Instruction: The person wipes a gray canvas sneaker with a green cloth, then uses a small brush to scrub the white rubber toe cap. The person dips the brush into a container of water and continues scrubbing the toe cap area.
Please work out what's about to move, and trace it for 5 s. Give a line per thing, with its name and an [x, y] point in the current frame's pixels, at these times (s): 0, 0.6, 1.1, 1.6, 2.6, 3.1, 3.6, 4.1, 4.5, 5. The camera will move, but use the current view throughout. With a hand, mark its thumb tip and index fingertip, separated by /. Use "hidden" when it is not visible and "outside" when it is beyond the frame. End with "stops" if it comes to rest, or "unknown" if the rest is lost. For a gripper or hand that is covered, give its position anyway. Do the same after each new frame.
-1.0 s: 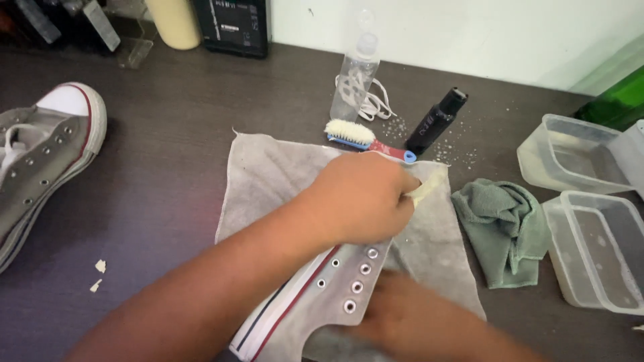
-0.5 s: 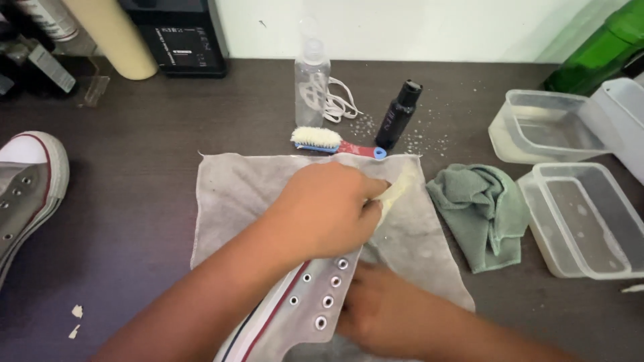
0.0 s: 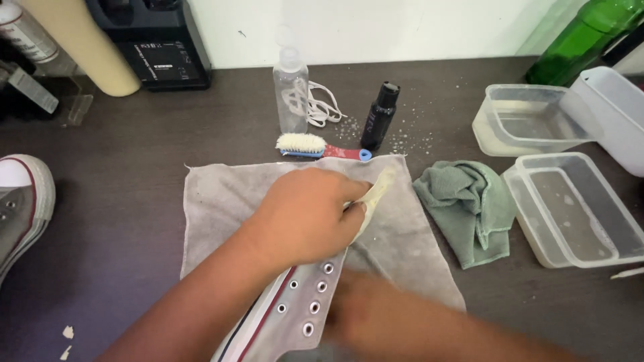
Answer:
left hand: [356, 206]/[344, 218] [354, 206]/[342, 218] [348, 206]/[333, 219] [349, 209]/[335, 216] [349, 207]/[328, 214] [351, 208]/[335, 218] stops
right hand: [323, 331]/[293, 320] outside [335, 295]/[320, 295] [294, 361]/[277, 361] [291, 351]/[277, 307] [321, 336]/[296, 325] [343, 298]/[327, 296] outside [335, 322]/[302, 295] [329, 309]/[310, 294]

